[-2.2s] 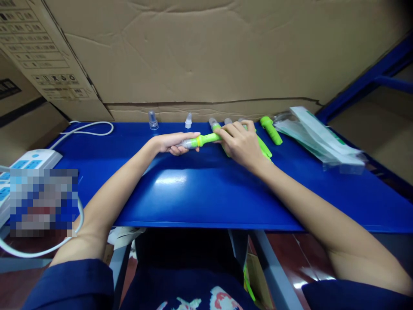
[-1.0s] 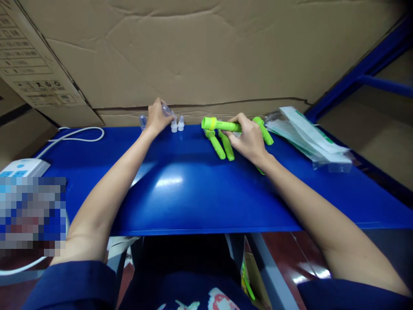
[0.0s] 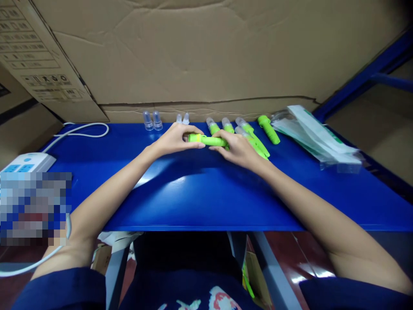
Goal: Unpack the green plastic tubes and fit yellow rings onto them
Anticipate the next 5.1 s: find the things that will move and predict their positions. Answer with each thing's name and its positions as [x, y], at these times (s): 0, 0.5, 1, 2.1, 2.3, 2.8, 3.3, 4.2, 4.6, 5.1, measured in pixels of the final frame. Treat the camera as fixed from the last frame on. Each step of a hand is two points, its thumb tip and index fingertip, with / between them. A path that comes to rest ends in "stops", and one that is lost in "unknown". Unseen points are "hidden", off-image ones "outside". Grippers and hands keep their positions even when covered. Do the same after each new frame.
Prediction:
green plastic tube: [208, 140] [207, 147] [204, 148] [203, 139] [208, 137] [266, 124] [253, 130] stops
green plastic tube: [269, 129] [269, 129] [269, 129] [269, 129] [269, 129] [269, 129] [267, 126] [207, 146] [206, 146] [202, 147]
yellow ring: [198, 139] [196, 147] [191, 145] [187, 134] [189, 129] [185, 147] [182, 149] hidden hidden hidden
left hand: [205, 148]/[203, 137] [201, 151]/[203, 147] [191, 149]/[197, 141] [183, 138]/[182, 142] [178, 134]/[178, 138] [180, 148]/[178, 152] [181, 143]/[173, 151] [199, 150]/[197, 141] [199, 149]/[196, 139] [193, 150]/[194, 140]
right hand: [211, 147]/[210, 142] [207, 155]/[209, 150] [208, 155]/[207, 150] [209, 146]/[208, 141] [219, 138]/[215, 134] [261, 131]/[267, 129] [269, 129]/[276, 129] [215, 142]/[209, 144] [216, 141]/[210, 142] [213, 143]/[207, 141]

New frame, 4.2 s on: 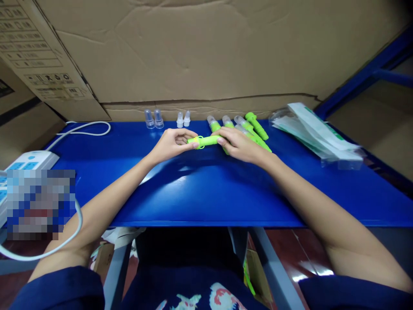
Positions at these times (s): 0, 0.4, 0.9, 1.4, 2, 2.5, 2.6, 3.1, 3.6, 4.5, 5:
green plastic tube: [208, 140] [208, 140] [204, 141] [204, 141] [202, 142] [205, 150] [204, 151] [208, 147] [215, 141] [255, 129] [267, 126]
yellow ring: [197, 141] [196, 140] [192, 141] [195, 139] [194, 141] [197, 153] [198, 155] [201, 150] [184, 148] [176, 140] [172, 141]
left hand: [200, 147]/[199, 139] [200, 146]/[197, 137] [194, 148]/[195, 138] [201, 147]/[198, 133] [200, 149]/[191, 138] [205, 158]/[191, 150] [203, 147]/[192, 151] [198, 142]/[188, 152] [202, 138]/[189, 148] [176, 135]/[172, 138] [169, 133]/[168, 129]
right hand: [216, 140]/[210, 142] [216, 139]/[211, 140] [214, 141]/[208, 139] [214, 138]/[211, 143] [215, 138]/[209, 144] [214, 137]/[219, 149] [213, 137]/[219, 150] [214, 133]/[224, 148] [224, 127]/[232, 138] unknown

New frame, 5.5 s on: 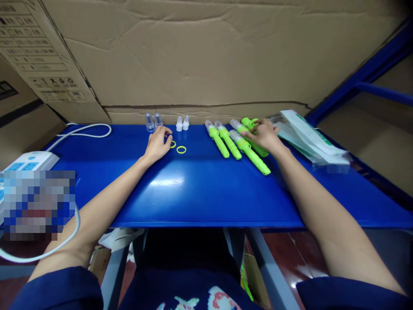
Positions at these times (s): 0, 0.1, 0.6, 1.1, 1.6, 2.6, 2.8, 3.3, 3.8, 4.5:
green plastic tube: [255, 141] [254, 130] [211, 146] [209, 143] [209, 143] [231, 127] [231, 127] [230, 128] [228, 129] [206, 143]
clear plastic cap: [235, 124] [238, 112] [193, 145] [187, 151] [179, 150] [179, 120] [181, 120] [184, 112] [160, 126] [160, 127]
white plastic nozzle: hidden hidden hidden hidden [184, 149] [181, 129] [180, 130] [186, 129] stops
yellow ring: hidden hidden [203, 146] [198, 145] [194, 145] [215, 125] [214, 126] [214, 127] [213, 125] [213, 136]
left hand: [170, 136]/[172, 134] [173, 136]/[175, 134] [200, 151]/[195, 140] [199, 141]/[192, 152] [189, 137]/[193, 155] [183, 129]/[178, 118] [183, 131]/[182, 116] [189, 117]/[183, 108] [164, 127]/[156, 114] [201, 151]/[204, 147]
right hand: [242, 126]/[247, 136] [245, 121]/[248, 126] [204, 150]/[199, 143] [211, 139]/[204, 138] [210, 141]/[208, 138] [226, 134]/[224, 130] [225, 134]/[223, 132] [224, 135]/[223, 133] [216, 137]/[221, 129] [209, 130]/[206, 123]

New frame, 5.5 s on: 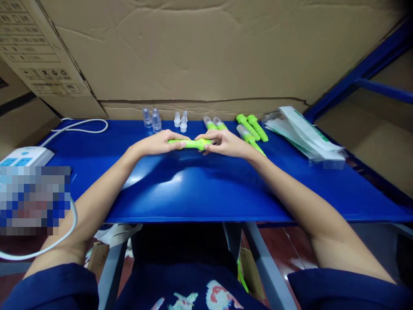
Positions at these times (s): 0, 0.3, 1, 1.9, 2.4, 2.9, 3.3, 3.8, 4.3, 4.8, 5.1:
green plastic tube: [190, 144] [189, 138] [175, 124] [163, 119] [196, 114] [257, 123] [242, 127] [247, 127] stops
green plastic tube: [256, 147] [256, 147] [256, 147] [256, 147] [256, 147] [256, 147] [256, 147] [262, 152] [222, 134] [229, 122] [233, 121]
clear plastic cap: [243, 130] [243, 130] [243, 130] [243, 130] [243, 130] [243, 130] [243, 130] [238, 132] [206, 136] [179, 133] [169, 127]
white plastic nozzle: hidden hidden hidden hidden hidden hidden hidden hidden hidden [184, 130] [175, 126]
yellow ring: [204, 144] [206, 135] [224, 109] [189, 144] stops
yellow ring: hidden hidden hidden hidden hidden hidden hidden hidden [213, 135] [223, 123] [227, 120]
left hand: [188, 146]/[192, 145] [188, 142]/[186, 139] [180, 127]/[179, 132] [168, 121]/[163, 119] [197, 119]/[193, 112] [222, 151]/[225, 142] [218, 150]/[220, 146] [214, 149]/[220, 138] [218, 141]/[204, 143] [187, 117]/[191, 132] [175, 131]/[171, 123]
right hand: [201, 150]/[194, 145] [201, 137]/[203, 135] [217, 116]/[225, 120] [208, 134]/[211, 143] [216, 117]/[207, 141] [247, 124]/[252, 122] [241, 127]/[245, 130] [239, 146]/[252, 145] [217, 137]/[209, 133] [227, 124]/[219, 113] [227, 127]/[222, 116]

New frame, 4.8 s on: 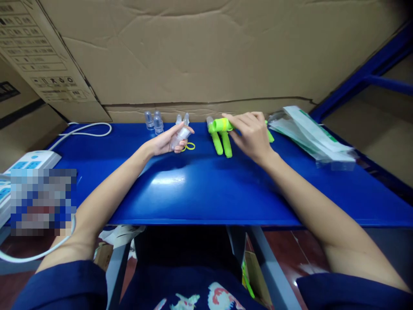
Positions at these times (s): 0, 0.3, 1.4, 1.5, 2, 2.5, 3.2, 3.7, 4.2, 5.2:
green plastic tube: [230, 125] [236, 123] [229, 130] [228, 131] [210, 148] [213, 146] [202, 156] [201, 159] [202, 163] [247, 124]
clear plastic cap: [180, 136] [171, 130] [151, 128] stops
white plastic nozzle: [185, 133] [176, 129] stops
yellow ring: [225, 125] [229, 121] [221, 129] [220, 130] [201, 145] [201, 142] [196, 157] [196, 161] [195, 167] [174, 137]
left hand: [188, 120]/[193, 134] [177, 133]/[173, 126] [160, 130]/[153, 122] [160, 126]/[150, 116] [206, 155]/[211, 135] [205, 154]/[201, 137] [195, 152]/[190, 153] [198, 154]/[190, 158] [196, 163]/[190, 164] [177, 134]/[172, 136]
right hand: [229, 126]/[221, 114] [229, 129]/[224, 118] [222, 134]/[217, 123] [220, 135]/[215, 121] [203, 149]/[202, 138] [201, 148]/[204, 143] [197, 160]/[198, 155] [196, 166]/[196, 160] [196, 171]/[197, 164] [244, 131]/[246, 118]

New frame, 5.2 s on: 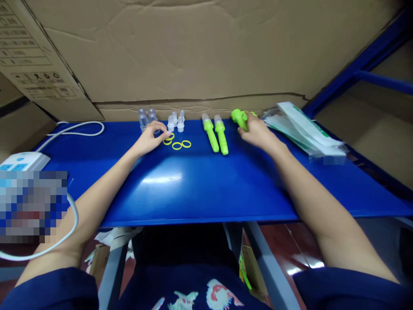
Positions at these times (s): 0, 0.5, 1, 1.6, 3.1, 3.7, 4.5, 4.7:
green plastic tube: [242, 121] [228, 122] [228, 126] stops
green plastic tube: [222, 138] [222, 138] [226, 129] [201, 144] [218, 123] [215, 127] [207, 134] [200, 136]
clear plastic cap: [217, 119] [217, 119] [215, 115] [178, 148] [168, 136] [173, 117] [149, 126] [148, 129]
left hand: [172, 133]/[167, 135] [161, 126]/[159, 126] [173, 133]/[174, 128] [189, 154]/[181, 144] [173, 139]/[171, 130] [179, 119]/[171, 110] [164, 131]/[154, 121] [190, 149]/[184, 125]
right hand: [240, 129]/[241, 115] [227, 127]/[229, 128] [218, 129]/[226, 133] [199, 145]/[191, 140] [225, 117]/[229, 116] [222, 121]/[226, 119] [212, 131]/[217, 126] [209, 134]/[212, 130]

